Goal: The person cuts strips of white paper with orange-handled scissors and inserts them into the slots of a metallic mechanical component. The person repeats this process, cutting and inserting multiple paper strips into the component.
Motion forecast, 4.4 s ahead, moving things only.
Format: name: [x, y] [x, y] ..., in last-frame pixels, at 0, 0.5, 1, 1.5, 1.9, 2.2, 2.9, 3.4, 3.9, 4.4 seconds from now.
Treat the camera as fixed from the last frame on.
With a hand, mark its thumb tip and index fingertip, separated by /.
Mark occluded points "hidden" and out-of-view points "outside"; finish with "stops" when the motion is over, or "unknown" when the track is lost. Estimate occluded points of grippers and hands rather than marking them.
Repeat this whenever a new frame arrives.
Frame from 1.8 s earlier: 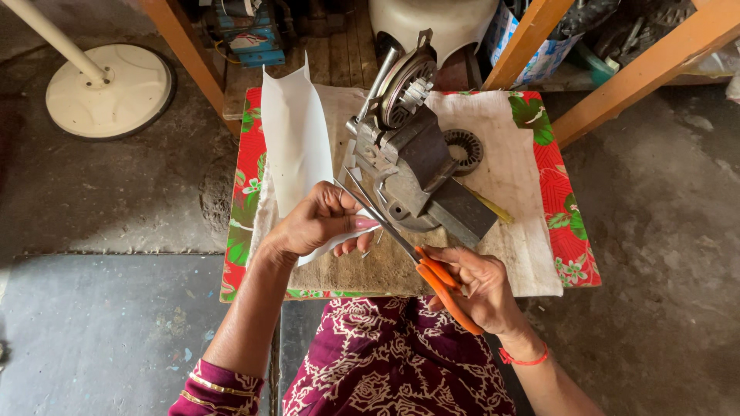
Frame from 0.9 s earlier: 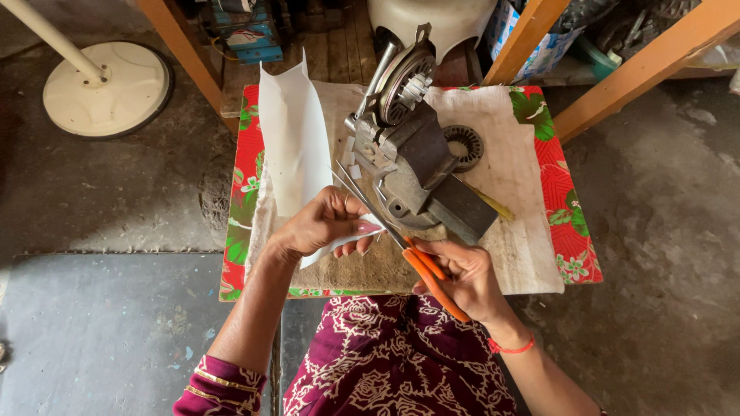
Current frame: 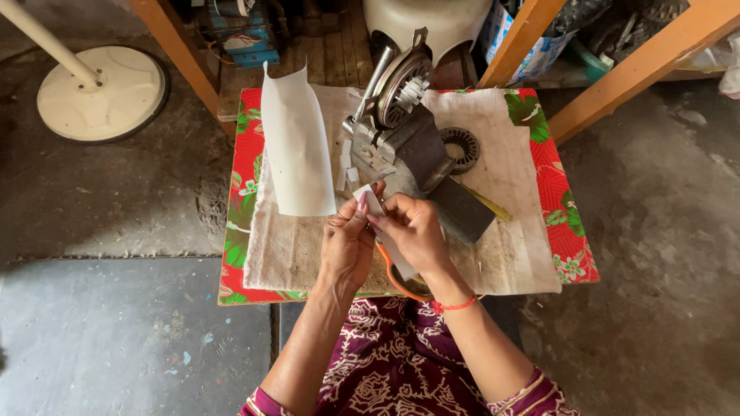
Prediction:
long white paper strip: [386, 233] [373, 208] [395, 202] [428, 197] [425, 190] [423, 188] [423, 186] [422, 187] [403, 188] [408, 187]
left hand: [362, 201]/[373, 188] [368, 214]/[365, 199] [356, 204]/[356, 206] [370, 220]/[371, 219] [370, 222]/[365, 210] [368, 222]/[365, 211] [366, 225]/[366, 219] [365, 220]/[369, 217] [357, 220]/[358, 215] [357, 222]/[360, 216]
right hand: [368, 215]/[373, 217] [381, 215]/[388, 216] [400, 198]/[413, 188] [391, 217]/[388, 211] [388, 216]/[385, 210] [383, 217]/[383, 212] [385, 213]/[385, 209] [380, 216]/[381, 210] [370, 218]/[370, 210] [374, 215]/[374, 210]

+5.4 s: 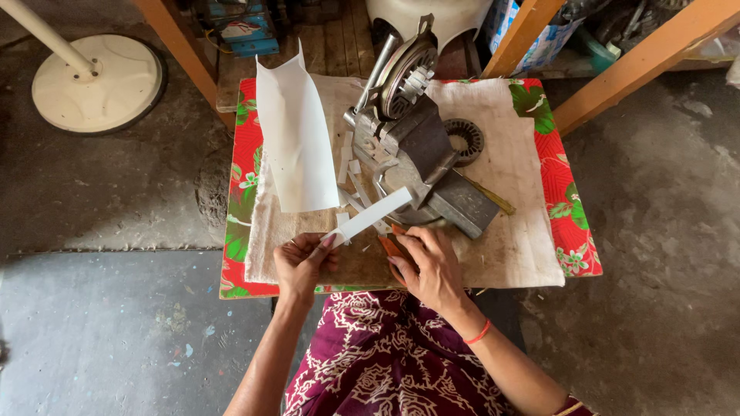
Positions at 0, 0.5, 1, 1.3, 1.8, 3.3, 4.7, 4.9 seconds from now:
large curled white paper sheet: [296, 135] [296, 135] [296, 135] [305, 132] [319, 113] [312, 131] stops
short translucent white paper strip: hidden hidden hidden hidden [287, 166] [259, 205] hidden hidden
left hand: [329, 240]/[330, 240] [331, 225]/[325, 220] [295, 200]/[264, 204] [314, 189]/[300, 196] [340, 185]/[330, 187] [234, 232]/[235, 231] [381, 236]/[374, 208] [373, 231]/[368, 215]
right hand: [395, 257]/[401, 233] [400, 253]/[404, 229] [404, 261]/[409, 227] [404, 262]/[406, 227] [403, 259]/[406, 227] [402, 258]/[406, 227] [405, 265]/[414, 235] [408, 267]/[412, 234]

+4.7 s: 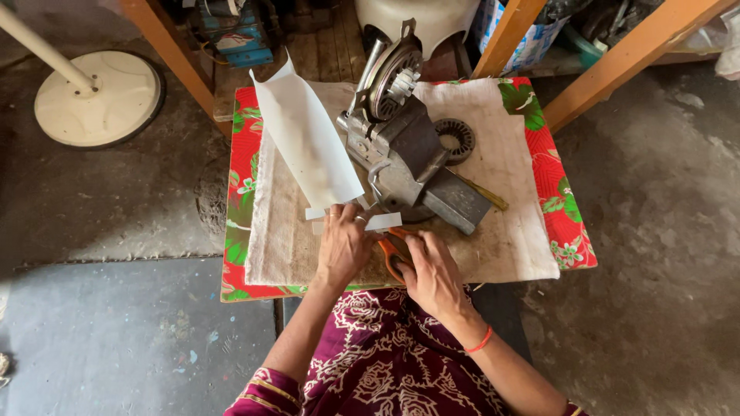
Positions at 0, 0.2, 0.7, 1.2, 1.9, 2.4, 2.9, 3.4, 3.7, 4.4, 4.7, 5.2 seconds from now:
long white paper strip: [368, 223] [369, 228] [363, 224] [304, 181] [324, 183] [312, 186] [323, 184] [327, 176] [327, 168] [338, 170] [342, 166] [352, 166]
small white paper template piece: [339, 218] [339, 218] [339, 218] [339, 218] [360, 205] [355, 203] [354, 206] [354, 204] [355, 205] [352, 211] stops
left hand: [378, 235]/[371, 209] [370, 231]/[365, 216] [361, 229]/[357, 220] [308, 192]/[303, 178] [332, 197]/[315, 177] [327, 193]/[325, 197] [339, 197]/[336, 196] [348, 204]/[346, 206] [349, 202]/[353, 206] [343, 207]/[348, 211] stops
right hand: [403, 263]/[410, 234] [405, 265]/[408, 233] [404, 262]/[404, 229] [368, 238]/[373, 216] [357, 209]/[360, 208] [364, 206]/[368, 203] [355, 208]/[359, 202] [358, 206]/[360, 202] [356, 210]/[359, 209] [358, 210]/[355, 213] [356, 211]/[357, 215] [357, 211]/[361, 218]

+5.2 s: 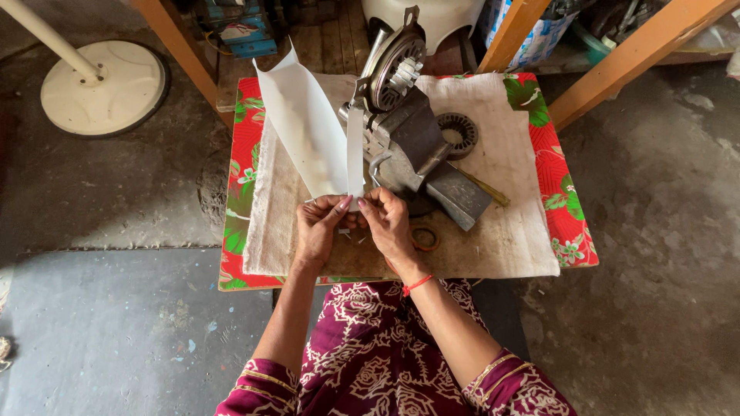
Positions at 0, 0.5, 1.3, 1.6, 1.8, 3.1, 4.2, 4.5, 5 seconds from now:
orange-handled scissors: [387, 236] [387, 236] [387, 236] [387, 236] [387, 236] [387, 236] [404, 248] [416, 233] [404, 237]
small white paper template piece: [354, 205] [354, 205] [357, 205] [358, 206] [358, 207] [347, 197] [338, 185] stops
left hand: [345, 201]/[351, 203] [350, 203]/[352, 204] [352, 201]/[351, 204] [351, 201]/[352, 204] [351, 202]/[351, 205] [342, 196]/[344, 197] [333, 185]/[333, 183] stops
right hand: [359, 201]/[363, 208] [360, 202]/[362, 208] [364, 198]/[361, 205] [364, 199]/[361, 205] [363, 200]/[359, 206] [360, 205]/[360, 200] [429, 275]/[423, 254] [438, 275]/[426, 238] [449, 253]/[423, 244]

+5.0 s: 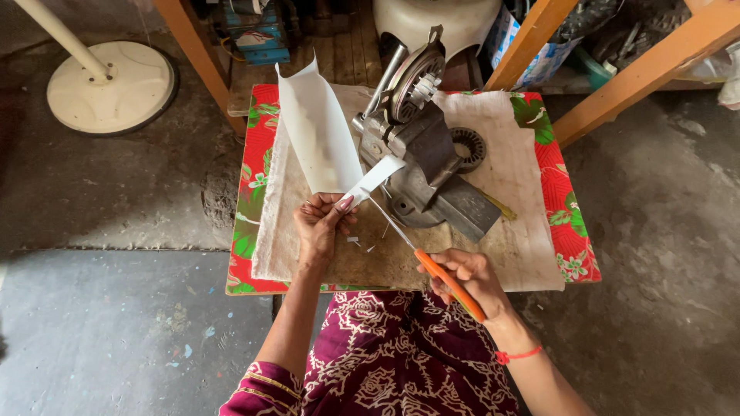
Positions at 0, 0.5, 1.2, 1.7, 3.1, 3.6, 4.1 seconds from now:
orange-handled scissors: [417, 252] [389, 232] [388, 232] [388, 235] [387, 226] [390, 243] [390, 243]
long white paper strip: [371, 180] [379, 170] [382, 175] [383, 176] [385, 212] stops
small white paper template piece: [349, 200] [350, 198] [351, 200] [352, 202] [347, 201] [366, 210] [372, 208]
small cut white paper piece: hidden hidden hidden hidden [347, 201] [366, 210] [368, 211]
left hand: [346, 200]/[346, 199] [344, 200]/[346, 200] [346, 201]/[347, 201] [346, 200]/[347, 201] [345, 198]/[348, 198] [360, 208]/[367, 203] [359, 211]/[364, 211]
right hand: [459, 270]/[432, 260] [414, 241]/[400, 240] [422, 247]/[401, 243] [426, 251]/[407, 245] [394, 254]/[399, 238] [380, 212]/[378, 203] [384, 203]/[380, 212]

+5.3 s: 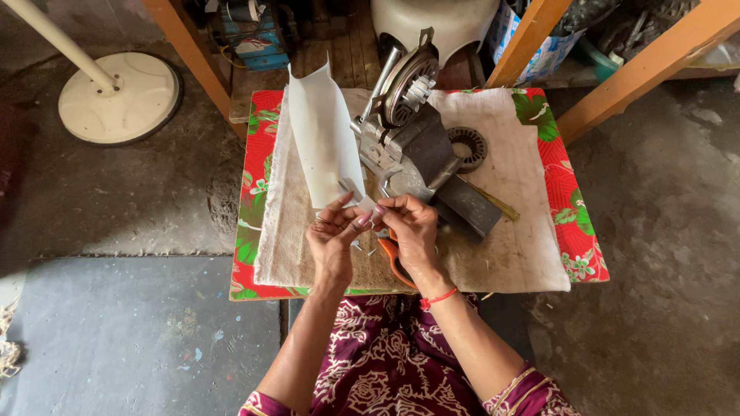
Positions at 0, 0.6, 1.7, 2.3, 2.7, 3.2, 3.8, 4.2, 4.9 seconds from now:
small cut white paper piece: [368, 210] [359, 203] [401, 216] [419, 171] [418, 126] [417, 124] [427, 120] [418, 121] [415, 122]
left hand: [362, 219]/[353, 200] [353, 207]/[355, 198] [397, 223]/[395, 204] [416, 173]/[412, 165] [378, 169]/[375, 166] [381, 174]/[380, 168] [371, 176]/[360, 158] [416, 137]/[390, 99] [412, 131]/[393, 88]
right hand: [382, 211]/[380, 205] [411, 263]/[399, 237] [414, 223]/[408, 206] [431, 175]/[428, 171] [426, 130]/[427, 129] [420, 127]/[425, 124] [427, 128]/[433, 125] [429, 129]/[430, 124] [424, 125]/[432, 126]

